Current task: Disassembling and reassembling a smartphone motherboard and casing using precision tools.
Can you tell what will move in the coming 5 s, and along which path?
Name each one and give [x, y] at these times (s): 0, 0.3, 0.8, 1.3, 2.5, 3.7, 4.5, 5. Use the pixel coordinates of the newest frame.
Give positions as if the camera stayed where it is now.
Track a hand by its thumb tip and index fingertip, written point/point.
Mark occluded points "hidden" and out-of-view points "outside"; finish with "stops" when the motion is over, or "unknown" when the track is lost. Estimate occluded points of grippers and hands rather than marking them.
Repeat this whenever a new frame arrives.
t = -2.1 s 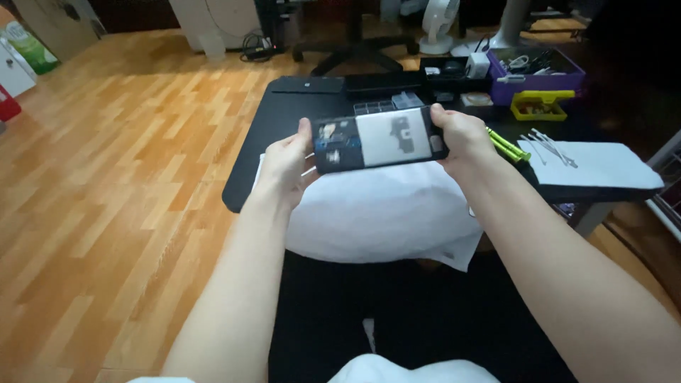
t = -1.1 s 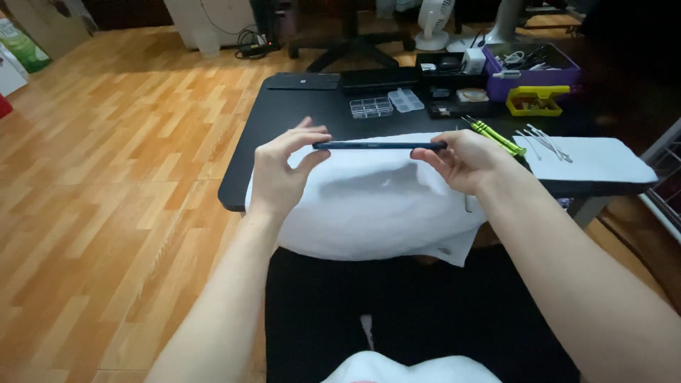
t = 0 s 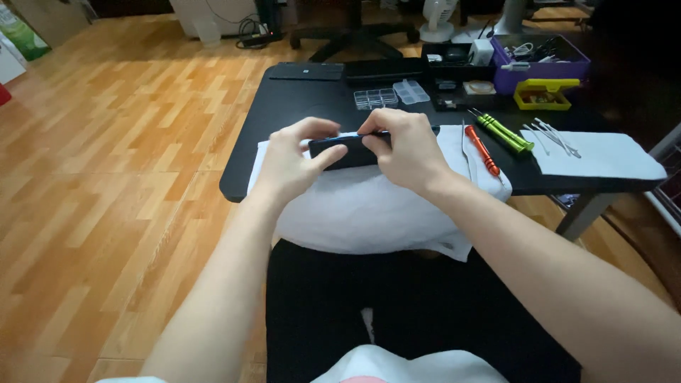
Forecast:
opened smartphone with blue frame: [360, 150] [370, 154] [370, 153] [367, 152] [364, 139] [345, 150] stops
left hand: [348, 149]/[340, 128] [354, 149]/[353, 142] [333, 156]/[330, 146] [333, 155]/[331, 142] [333, 127]/[331, 124] [332, 143]/[330, 139] [333, 142]/[331, 134] [334, 140]/[331, 132]
right hand: [368, 140]/[358, 135] [372, 147]/[368, 142] [400, 148]/[395, 141] [399, 148]/[392, 137] [392, 120]/[384, 114] [348, 138]/[346, 136] stops

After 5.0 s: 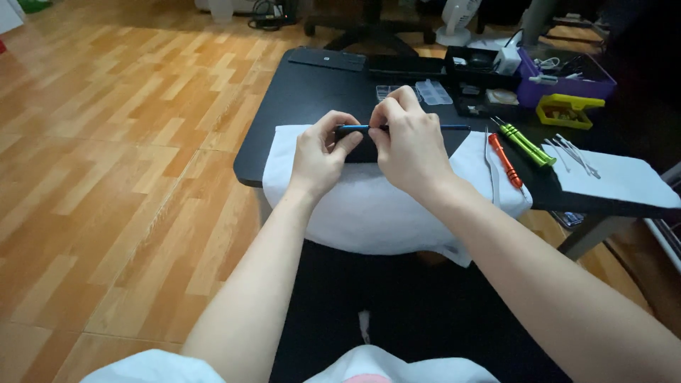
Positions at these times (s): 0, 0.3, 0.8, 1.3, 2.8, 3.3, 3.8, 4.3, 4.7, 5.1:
opened smartphone with blue frame: [367, 145] [365, 145] [371, 145] [384, 146] [383, 146] [391, 147] [404, 142] stops
left hand: [359, 134]/[358, 125] [357, 133]/[355, 124] [358, 132]/[357, 125] [358, 131]/[357, 124] [358, 130]/[356, 126] [362, 125]/[362, 120] stops
right hand: [376, 130]/[374, 129] [374, 130]/[372, 130] [377, 127]/[371, 128] [379, 121]/[373, 114] [371, 124]/[363, 113] [369, 124]/[366, 110] [482, 104]/[485, 97] [503, 113]/[526, 114] [497, 115]/[506, 119] [499, 114]/[505, 117]

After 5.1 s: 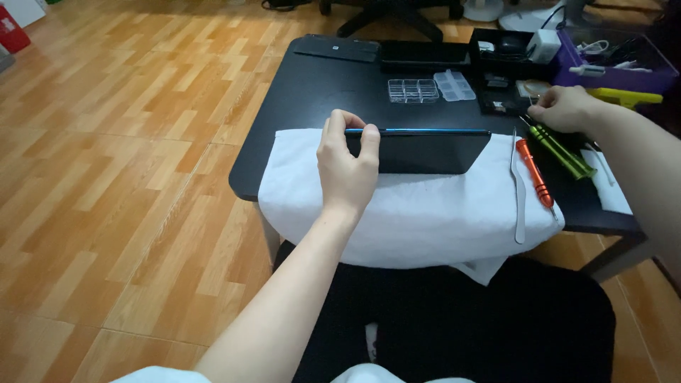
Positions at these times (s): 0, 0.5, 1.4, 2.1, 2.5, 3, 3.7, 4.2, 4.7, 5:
opened smartphone with blue frame: [417, 151] [417, 152] [416, 148] [416, 148] [417, 149] [414, 152] [404, 156] [405, 157] [389, 151] [397, 150]
small SIM card tray: hidden hidden hidden hidden [513, 75] [397, 99] [379, 121] [376, 126] hidden hidden
left hand: [367, 128]/[363, 134] [368, 129]/[363, 136] [369, 130]/[368, 136] [370, 129]/[367, 136] [372, 126]/[366, 135] [368, 145]/[360, 133] [366, 145]/[359, 132] [366, 142]/[358, 131] stops
right hand: [531, 108]/[539, 110] [498, 101]/[506, 102] [489, 98]/[518, 81] [490, 93]/[498, 92] [531, 63]/[522, 62] [402, 100]/[400, 90] [383, 107]/[379, 107] [376, 119]/[373, 125] [395, 151]/[378, 131] [406, 134]/[391, 97]

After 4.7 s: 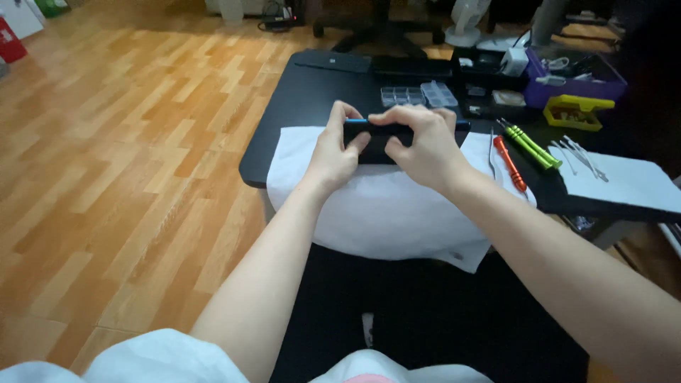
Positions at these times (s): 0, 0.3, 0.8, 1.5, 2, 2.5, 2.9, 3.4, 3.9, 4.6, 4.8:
opened smartphone with blue frame: [383, 143] [391, 142] [382, 142] [382, 147] [381, 144] [375, 144] [375, 145] [404, 143] stops
right hand: [389, 141]/[374, 124] [398, 126]/[386, 95] [388, 132]/[376, 122] [378, 131]/[370, 114] [381, 125]/[374, 117] [377, 120]/[369, 117] [368, 117]/[368, 114] [372, 132]/[374, 123] [367, 130]/[372, 126] [369, 124]/[370, 122] [367, 124]/[370, 122]

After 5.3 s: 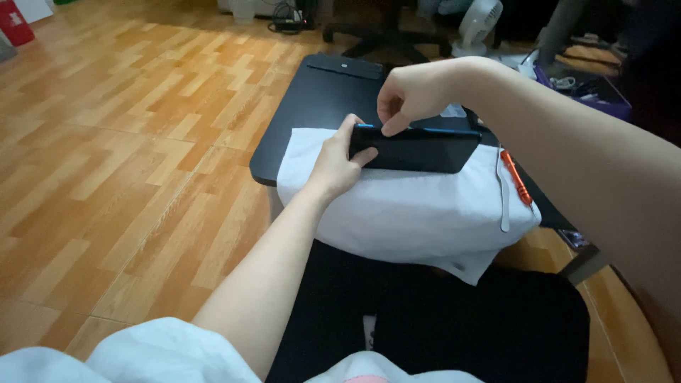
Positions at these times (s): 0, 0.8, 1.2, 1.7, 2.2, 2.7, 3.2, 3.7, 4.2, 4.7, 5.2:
opened smartphone with blue frame: [415, 149] [414, 149] [394, 150] [386, 149] [385, 149] [383, 149] [383, 148] [382, 147] [387, 147] [381, 146] [393, 148]
left hand: [374, 151]/[364, 136] [372, 150]/[360, 136] [374, 148]/[367, 135] [373, 148]/[366, 136] [383, 135]/[386, 111] [381, 126]/[390, 108] [380, 126]/[389, 109] [378, 124]/[384, 122] [376, 124]/[381, 119] [381, 126]/[383, 117] [379, 130]/[380, 118]
right hand: [383, 131]/[389, 134] [386, 121]/[388, 121] [399, 136]/[396, 126] [395, 130]/[390, 127] [395, 129]/[390, 126] [391, 124]/[390, 124] [390, 125]/[389, 127] [391, 128]/[390, 127] [402, 132]/[395, 121] [395, 133]/[388, 129] [398, 136]/[391, 126]

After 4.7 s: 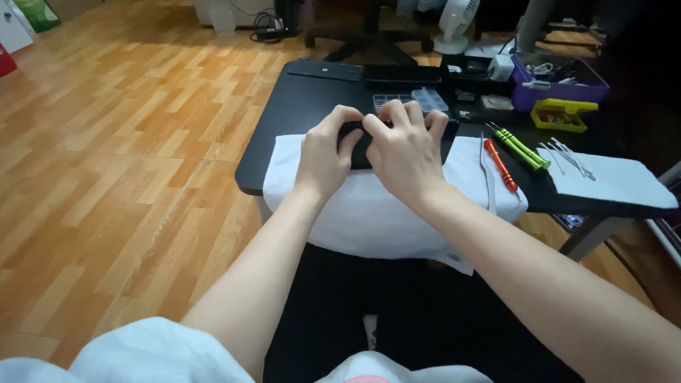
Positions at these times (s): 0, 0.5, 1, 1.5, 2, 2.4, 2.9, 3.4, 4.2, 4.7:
opened smartphone with blue frame: [362, 147] [373, 148] [365, 148] [361, 149] [376, 146] [398, 170] [402, 180] [401, 176] [411, 173] [411, 173]
left hand: [361, 127]/[361, 118] [359, 131]/[359, 119] [357, 130]/[358, 121] [356, 129]/[356, 120] [357, 144]/[356, 125] [341, 178]/[358, 163] [375, 206]/[369, 159] [374, 212]/[372, 152] [405, 203]/[373, 156] [448, 180]/[418, 147]
right hand: [376, 133]/[369, 129] [378, 135]/[370, 126] [379, 137]/[367, 134] [377, 129]/[367, 130] [392, 144]/[376, 120] [430, 190]/[414, 165] [423, 201]/[417, 153] [415, 203]/[418, 152] [408, 120]/[421, 107] [463, 83]/[474, 70]

